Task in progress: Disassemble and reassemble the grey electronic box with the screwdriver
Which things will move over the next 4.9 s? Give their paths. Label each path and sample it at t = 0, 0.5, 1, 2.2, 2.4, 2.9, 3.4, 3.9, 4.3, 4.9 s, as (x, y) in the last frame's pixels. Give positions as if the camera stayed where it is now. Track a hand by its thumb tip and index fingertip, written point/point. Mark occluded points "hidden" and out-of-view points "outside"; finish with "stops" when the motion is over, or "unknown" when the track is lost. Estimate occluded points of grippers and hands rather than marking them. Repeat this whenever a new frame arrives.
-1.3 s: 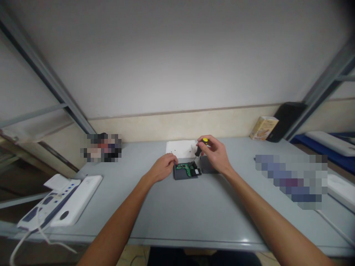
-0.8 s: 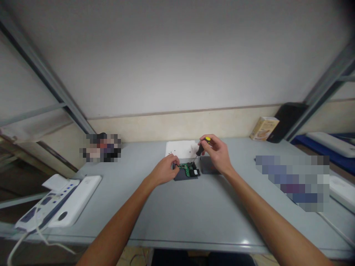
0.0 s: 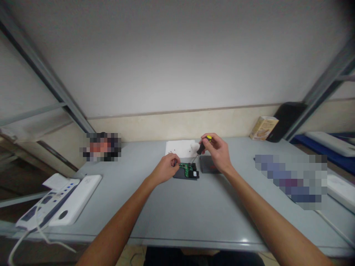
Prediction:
left hand: (177, 165)/(180, 166) (184, 164)/(186, 161) (187, 166)/(187, 166) (187, 166)/(185, 166) (187, 167)/(186, 166) (189, 166)/(187, 167) (193, 173)/(191, 160) (194, 185)/(194, 163) stops
right hand: (203, 140)/(202, 139) (205, 139)/(204, 138) (205, 139)/(204, 138) (205, 140)/(203, 138) (205, 140)/(204, 138) (205, 140)/(204, 138) (205, 140)/(203, 138) (206, 140)/(204, 139) (202, 145)/(201, 143) (200, 147)/(198, 145)

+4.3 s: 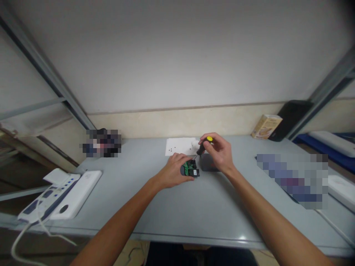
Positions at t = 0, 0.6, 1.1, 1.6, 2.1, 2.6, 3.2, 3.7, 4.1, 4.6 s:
left hand: (194, 181)/(195, 160) (194, 181)/(195, 161) (194, 181)/(194, 162) (195, 180)/(194, 162) (196, 180)/(194, 162) (196, 179)/(195, 162) (196, 179)/(194, 163) (196, 179)/(192, 168) (196, 179)/(191, 170) (195, 178)/(189, 166)
right hand: (204, 142)/(202, 140) (201, 144)/(199, 142) (199, 146)/(197, 143) (198, 145)/(196, 144) (197, 145)/(196, 144) (199, 139)/(199, 139) (203, 136)/(197, 137) (208, 133)/(197, 137) (206, 134)/(200, 138) (209, 133)/(200, 139)

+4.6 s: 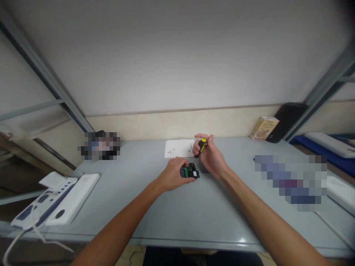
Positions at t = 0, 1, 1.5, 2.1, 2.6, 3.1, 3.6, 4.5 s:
right hand: (208, 135)/(199, 141) (202, 138)/(196, 142) (198, 142)/(199, 144) (206, 136)/(201, 139) (207, 135)/(198, 139) (207, 135)/(198, 137) (205, 137)/(199, 139) (206, 138)/(202, 139)

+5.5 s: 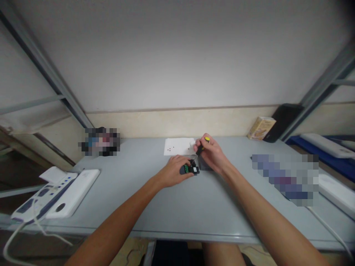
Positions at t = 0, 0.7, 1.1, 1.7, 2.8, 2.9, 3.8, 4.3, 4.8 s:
black and yellow screwdriver: (200, 149) (200, 146) (200, 146) (205, 140) (198, 144) (198, 143) (192, 147) stops
left hand: (193, 175)/(191, 169) (193, 175)/(191, 169) (193, 175)/(191, 169) (193, 174)/(193, 168) (181, 154)/(182, 156) (182, 155)/(183, 157) (177, 153)/(177, 161) stops
right hand: (200, 138)/(203, 141) (208, 132)/(200, 134) (206, 133)/(199, 135) (212, 131)/(207, 137) (205, 133)/(201, 139) (204, 134)/(200, 136) (196, 140)/(195, 143) stops

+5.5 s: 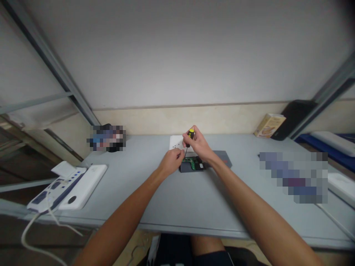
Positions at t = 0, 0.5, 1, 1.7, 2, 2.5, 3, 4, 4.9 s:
right hand: (183, 133)/(187, 134) (189, 130)/(188, 133) (187, 130)/(189, 136) (197, 124)/(191, 130) (190, 128)/(194, 132) (189, 130)/(191, 132) (190, 130)/(193, 132) (187, 132)/(186, 138) (191, 129)/(183, 133)

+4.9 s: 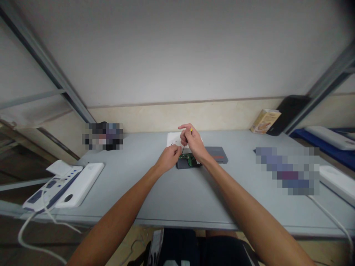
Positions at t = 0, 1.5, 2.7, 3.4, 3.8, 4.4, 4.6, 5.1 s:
right hand: (187, 125)/(180, 129) (186, 127)/(188, 128) (184, 127)/(178, 129) (184, 128)/(185, 133) (186, 127)/(186, 132) (181, 129)/(182, 132) (186, 125)/(181, 130) (188, 127)/(188, 128)

